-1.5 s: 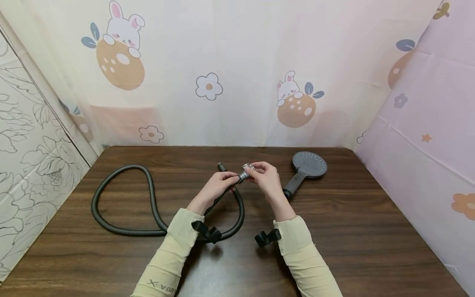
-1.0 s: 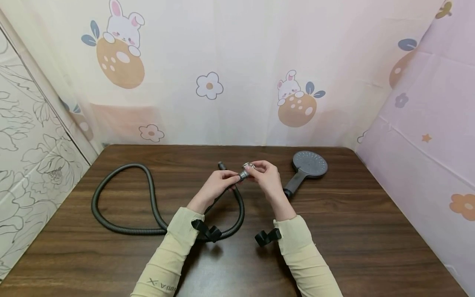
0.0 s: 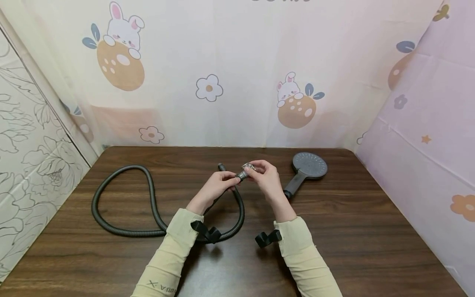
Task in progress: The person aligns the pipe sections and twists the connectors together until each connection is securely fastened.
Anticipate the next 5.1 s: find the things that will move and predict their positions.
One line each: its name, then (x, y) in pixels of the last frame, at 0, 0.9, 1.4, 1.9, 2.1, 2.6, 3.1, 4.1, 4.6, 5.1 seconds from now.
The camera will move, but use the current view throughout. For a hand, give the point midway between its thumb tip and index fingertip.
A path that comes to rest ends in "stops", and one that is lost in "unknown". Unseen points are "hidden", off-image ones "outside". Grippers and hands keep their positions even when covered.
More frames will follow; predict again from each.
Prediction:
chrome angle valve: (245, 172) (245, 172) (244, 173) (240, 172) (238, 173) (235, 177) (233, 178) (230, 182) (229, 184) (228, 187)
left hand: (247, 179) (247, 180) (245, 181) (240, 180) (237, 183) (235, 189) (234, 192) (230, 197) (229, 198) (227, 202)
right hand: (253, 166) (254, 167) (254, 167) (251, 167) (249, 168) (246, 171) (245, 173) (242, 177) (242, 179) (241, 183)

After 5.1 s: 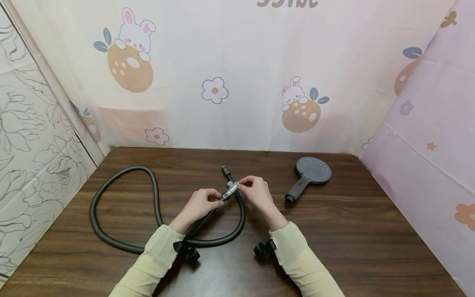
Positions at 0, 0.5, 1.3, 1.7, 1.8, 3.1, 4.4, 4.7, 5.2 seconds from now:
chrome angle valve: (232, 189) (233, 191) (227, 194) (226, 197) stops
left hand: (230, 203) (231, 206) (224, 206) (222, 208) (222, 208) (223, 207) (231, 184) (232, 182) (233, 180)
right hand: (245, 185) (246, 188) (240, 192) (240, 195) (239, 195) (247, 192) (271, 178) (279, 178) (290, 178)

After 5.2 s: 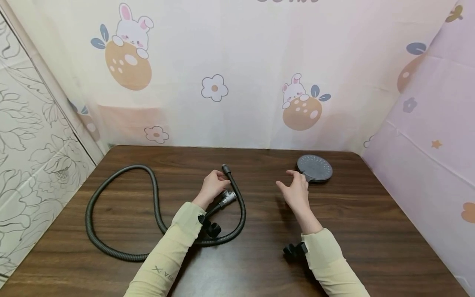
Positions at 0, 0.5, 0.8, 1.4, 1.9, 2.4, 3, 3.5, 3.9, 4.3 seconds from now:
left hand: (233, 178) (233, 176) (234, 175) (235, 173) (235, 170) (235, 170) (239, 172) (243, 176) stops
right hand: (291, 177) (306, 177) (308, 180) (309, 185) (309, 185) (309, 184) (309, 181) (309, 182) (303, 180) (305, 176)

